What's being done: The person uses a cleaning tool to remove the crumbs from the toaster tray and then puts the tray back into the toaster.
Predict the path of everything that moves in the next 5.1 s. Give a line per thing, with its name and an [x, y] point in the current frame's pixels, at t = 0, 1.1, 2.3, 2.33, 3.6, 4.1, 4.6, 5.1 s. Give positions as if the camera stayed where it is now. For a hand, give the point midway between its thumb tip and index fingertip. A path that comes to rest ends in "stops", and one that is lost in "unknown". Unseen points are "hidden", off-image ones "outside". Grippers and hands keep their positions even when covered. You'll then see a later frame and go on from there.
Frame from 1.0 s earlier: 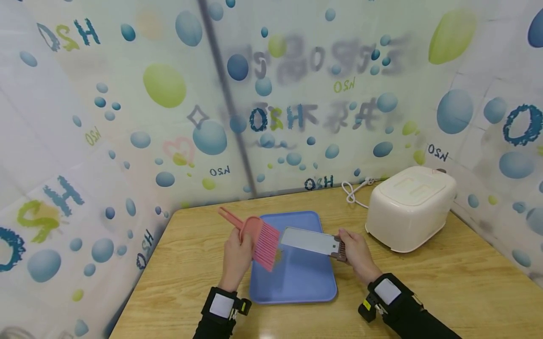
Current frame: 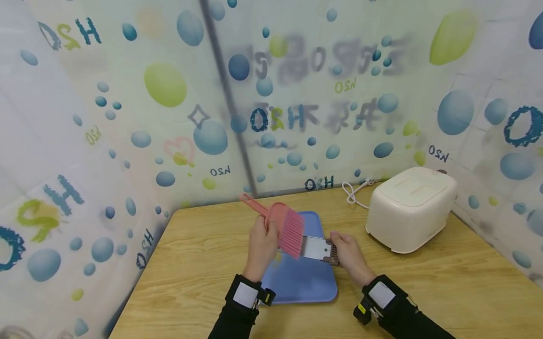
pink hand brush: [281, 222] [292, 229] [270, 230] [270, 230] [270, 225] [275, 226] [280, 233] [279, 234]
left hand: [281, 222] [293, 229] [269, 230] [269, 230] [268, 223] [272, 224] [276, 231] [275, 232]

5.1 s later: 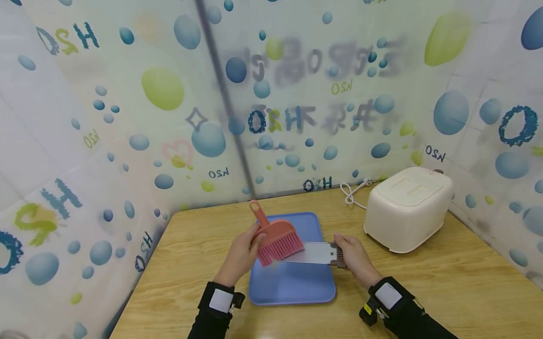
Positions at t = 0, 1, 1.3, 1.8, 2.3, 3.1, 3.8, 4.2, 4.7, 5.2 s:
pink hand brush: [277, 235] [266, 238] [254, 237] [235, 235] [212, 242] [217, 258] [217, 261] stops
metal toaster crumb tray: [311, 253] [316, 249] [317, 247] [316, 244] [317, 242] [320, 241] [320, 244] [320, 242] [316, 240] [308, 225]
left hand: [273, 233] [263, 237] [252, 235] [232, 233] [211, 243] [218, 259] [216, 273] [214, 275] [251, 257] [291, 237]
right hand: [339, 238] [347, 237] [349, 236] [348, 235] [349, 233] [353, 231] [352, 234] [352, 234] [347, 233] [338, 225]

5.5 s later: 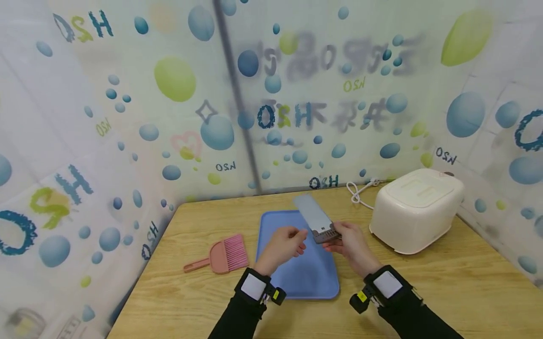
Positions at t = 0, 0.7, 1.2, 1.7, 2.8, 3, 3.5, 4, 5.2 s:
metal toaster crumb tray: [315, 218] [316, 217] [327, 224] [342, 237] [360, 250] [361, 251] [366, 250] [367, 250] [378, 246]
left hand: [313, 236] [308, 233] [312, 234] [324, 243] [339, 252] [341, 254] [346, 254] [347, 252] [365, 245]
right hand: [340, 223] [326, 232] [327, 242] [339, 256] [352, 271] [354, 273] [361, 271] [362, 271] [384, 260]

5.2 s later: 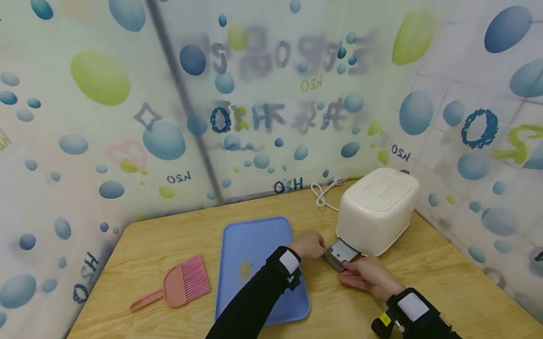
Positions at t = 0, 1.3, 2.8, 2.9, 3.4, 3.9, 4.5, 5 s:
left hand: [331, 252] [344, 241] [350, 233] stops
right hand: [350, 266] [364, 261] [379, 225] [379, 225] [388, 226] [391, 236] [388, 241] [388, 243]

